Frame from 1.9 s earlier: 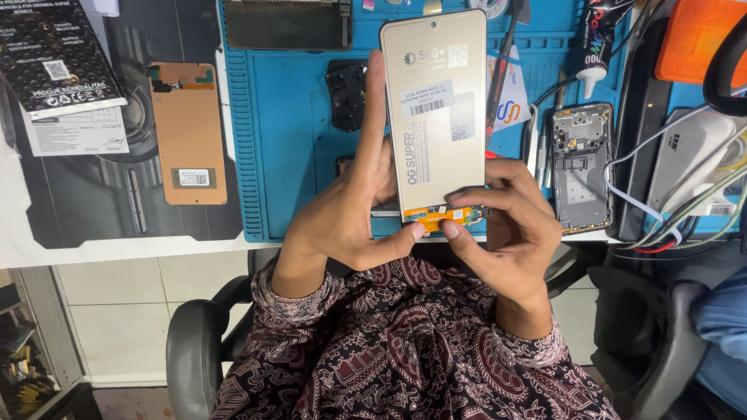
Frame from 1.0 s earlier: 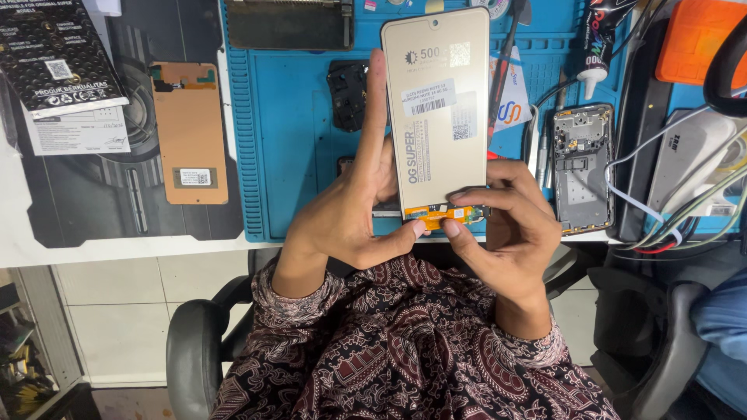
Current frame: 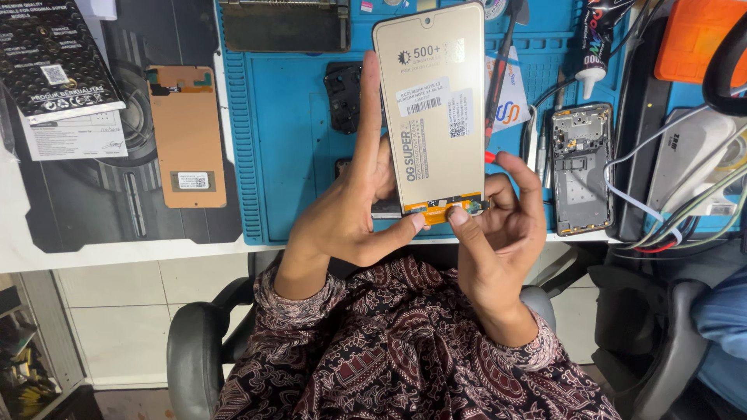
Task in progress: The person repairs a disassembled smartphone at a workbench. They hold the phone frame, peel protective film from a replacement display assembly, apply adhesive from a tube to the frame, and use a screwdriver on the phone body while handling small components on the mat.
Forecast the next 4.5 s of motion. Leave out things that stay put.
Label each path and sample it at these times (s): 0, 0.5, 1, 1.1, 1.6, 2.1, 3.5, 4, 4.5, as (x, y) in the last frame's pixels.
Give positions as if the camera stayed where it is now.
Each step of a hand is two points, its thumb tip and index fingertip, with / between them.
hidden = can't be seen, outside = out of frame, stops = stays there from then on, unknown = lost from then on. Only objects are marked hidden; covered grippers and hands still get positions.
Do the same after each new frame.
gold-backed replacement display assembly: (433, 111) (434, 108) (421, 103) (417, 99) (391, 111) (361, 94) (267, 148) (287, 150) (283, 164)
red and black screwdriver: (491, 157) (491, 157) (491, 157) (491, 157) (491, 157) (491, 157) (491, 157) (491, 157) (487, 140)
left hand: (418, 216)/(358, 84) (430, 204)/(355, 84) (436, 199)/(337, 89) (445, 200)/(329, 94) (446, 207)/(330, 106) (410, 198)/(330, 84) (270, 179)/(234, 138) (297, 155)/(241, 117) (331, 210)/(256, 148)
right hand: (454, 211)/(502, 155) (461, 203)/(499, 167) (484, 196)/(512, 163) (486, 196)/(516, 163) (527, 203)/(545, 168) (573, 193)/(603, 203) (538, 194)/(540, 191) (517, 154)/(534, 125) (512, 161)/(516, 133)

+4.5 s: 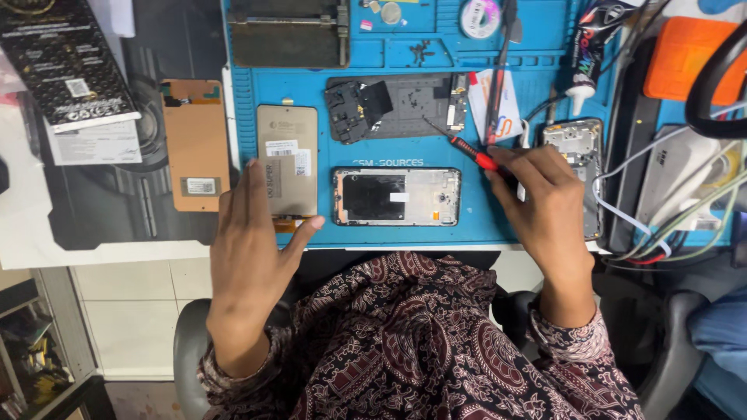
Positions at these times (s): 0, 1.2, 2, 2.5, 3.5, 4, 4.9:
phone frame with black and silver interior: (397, 196) (442, 182) (410, 154) (410, 154) (416, 168) (414, 182) (417, 178)
silver precision craft knife: hidden hidden hidden hidden (624, 247) (545, 240) (545, 241)
red and black screwdriver: (474, 153) (483, 188) (483, 188) (483, 188) (483, 188) hidden hidden
left hand: (322, 219)/(253, 162) (440, 245)/(405, 103) (341, 108)/(423, 75) (346, 107)/(421, 81) (328, 141)/(418, 118) (345, 206)/(357, 84) (390, 225)/(361, 98)
right hand: (492, 176)/(495, 151) (571, 141)/(583, 123) (531, 115)/(597, 64) (536, 108)/(593, 58) (520, 239)/(523, 217) (459, 214)/(488, 213) (464, 207)/(494, 211)

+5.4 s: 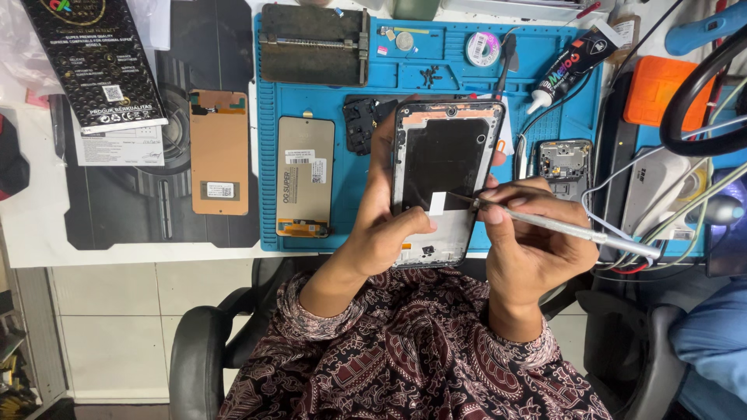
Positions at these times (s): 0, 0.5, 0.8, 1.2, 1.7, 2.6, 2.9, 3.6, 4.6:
right hand: (492, 201)/(515, 208) (489, 202)/(516, 208) (490, 202)/(514, 207) (490, 201)/(514, 206) (489, 201)/(514, 206) (486, 202)/(516, 204) (487, 201)/(513, 202) (483, 206)/(510, 203) (478, 213)/(508, 210)

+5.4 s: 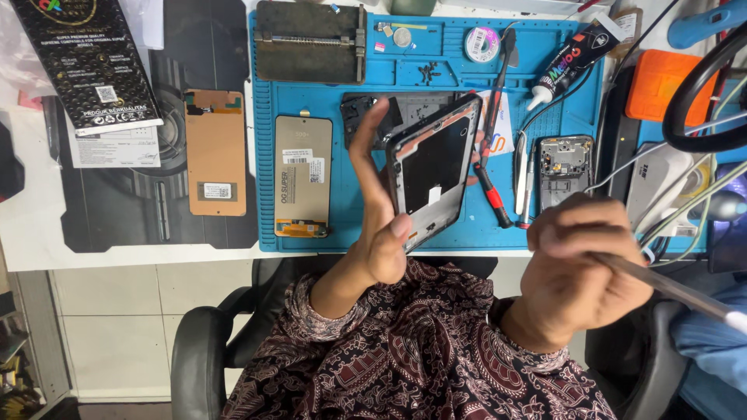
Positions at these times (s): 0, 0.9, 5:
phone frame with black and silver interior: (433, 173) (437, 180) (359, 208)
silver precision craft knife: (665, 283) (446, 236) hidden
left hand: (409, 214)/(378, 101) (409, 236)/(372, 118) (316, 184)/(386, 171)
right hand: (571, 239)/(551, 235) (460, 224)/(458, 215) unknown

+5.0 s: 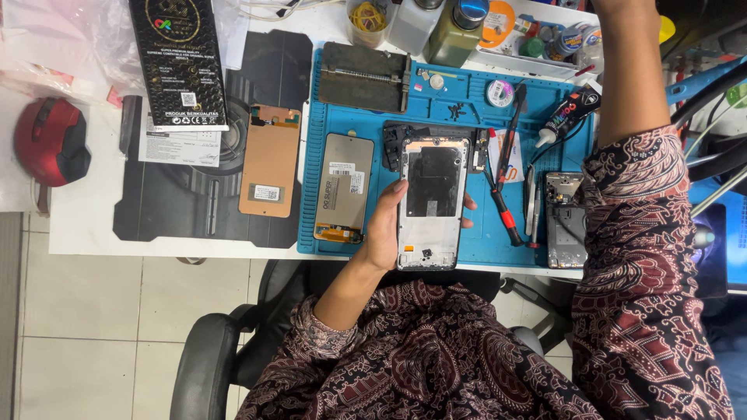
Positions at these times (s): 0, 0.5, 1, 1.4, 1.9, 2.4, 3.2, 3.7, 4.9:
phone frame with black and silver interior: (433, 203) (434, 204) (442, 198) (466, 204) (477, 196) (479, 193) (517, 162) (540, 186) (552, 202)
left hand: (402, 180)/(457, 175) (406, 180)/(459, 176) (408, 179)/(467, 169) (432, 180)/(493, 176) (441, 169)/(500, 163) (440, 163)/(501, 153) (485, 145)/(532, 127) (509, 165)/(522, 130) (528, 199)/(510, 139)

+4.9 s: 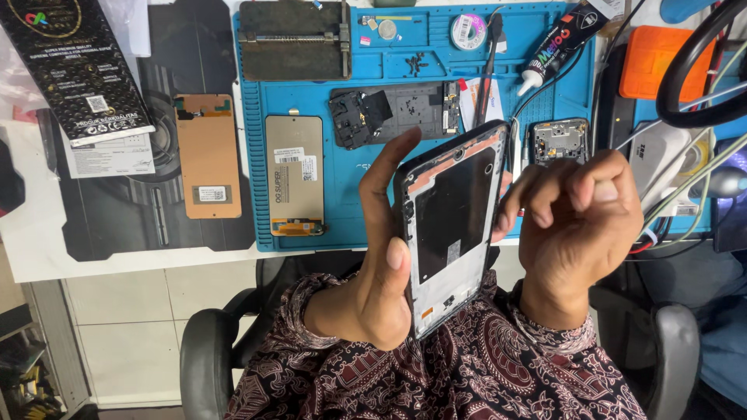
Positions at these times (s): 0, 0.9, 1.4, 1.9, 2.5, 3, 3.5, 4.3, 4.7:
phone frame with black and silver interior: (449, 225) (463, 243) (459, 251) (453, 230) (416, 174) (415, 170) (416, 163) stops
black adhesive tube with white nozzle: (561, 42) (561, 42) (561, 42) (561, 42) (554, 50) (584, 86) (549, 159) (536, 195) (564, 194)
left hand: (398, 238)/(409, 133) (392, 230)/(433, 143) (389, 226)/(435, 140) (398, 231)/(416, 136) (386, 153)/(401, 129) (407, 149)/(398, 122) (414, 166)/(389, 136) (461, 210)/(456, 193) (490, 218)/(490, 195)
right hand: (619, 176)/(569, 206) (622, 212)/(575, 231) (567, 237)/(569, 239) (648, 186)/(605, 208) (525, 59)/(573, 31) (567, 117)/(637, 62) (495, 179)/(516, 154) (493, 216)/(507, 193) (533, 211)/(545, 184)

